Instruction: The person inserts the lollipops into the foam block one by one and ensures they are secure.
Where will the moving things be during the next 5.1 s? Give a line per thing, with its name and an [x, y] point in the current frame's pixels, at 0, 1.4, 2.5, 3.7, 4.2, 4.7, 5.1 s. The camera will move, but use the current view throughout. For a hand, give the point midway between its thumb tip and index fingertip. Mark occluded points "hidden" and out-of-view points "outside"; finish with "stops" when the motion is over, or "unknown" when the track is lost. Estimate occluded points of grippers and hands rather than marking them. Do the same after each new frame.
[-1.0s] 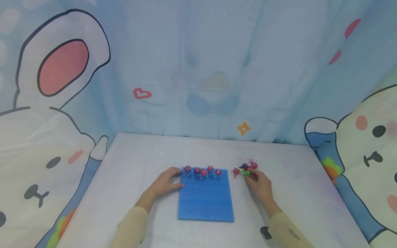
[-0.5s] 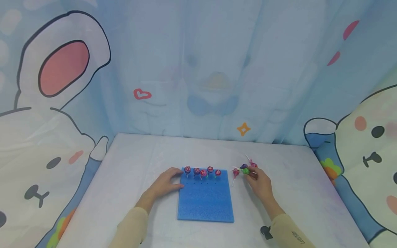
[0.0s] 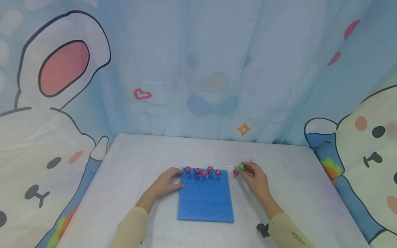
green lollipop: [239, 167] [209, 173] [193, 178] [190, 177] stops
right hand: [251, 166] [221, 171] [204, 175] [201, 175] stops

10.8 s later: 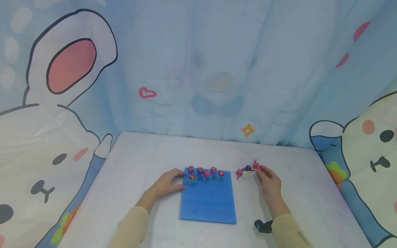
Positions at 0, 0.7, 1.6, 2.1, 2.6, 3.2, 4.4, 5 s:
red lollipop with yellow stick: [257, 169] [249, 165] [221, 173] [209, 176] [204, 177] [201, 177] stops
right hand: [268, 165] [260, 161] [232, 170] [220, 174] [214, 176] [211, 177] stops

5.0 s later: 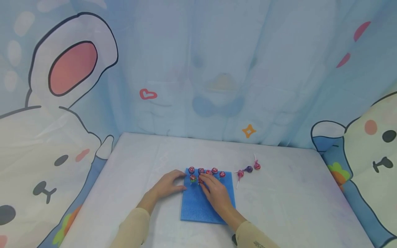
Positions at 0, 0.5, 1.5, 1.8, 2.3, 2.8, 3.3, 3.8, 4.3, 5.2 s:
right hand: [211, 180] [215, 179] [246, 169] [252, 170] [254, 172] [254, 172] [253, 171] stops

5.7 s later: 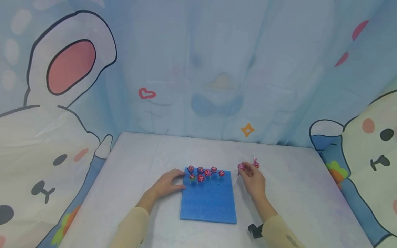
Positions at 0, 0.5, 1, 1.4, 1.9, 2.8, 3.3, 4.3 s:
pink lollipop with white stick: [241, 167] [234, 169] [224, 172] [218, 175] [214, 177] [211, 179] stops
right hand: [250, 164] [243, 166] [234, 170] [228, 172] [224, 174] [221, 178] stops

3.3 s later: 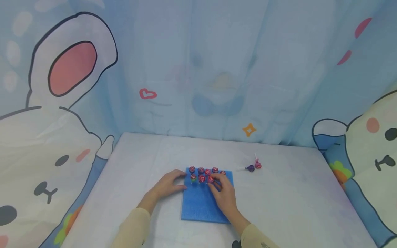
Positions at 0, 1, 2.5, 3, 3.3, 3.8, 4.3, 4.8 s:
right hand: [220, 178] [221, 177] [274, 166] [271, 163] [269, 163] [269, 163] [272, 161] [276, 161]

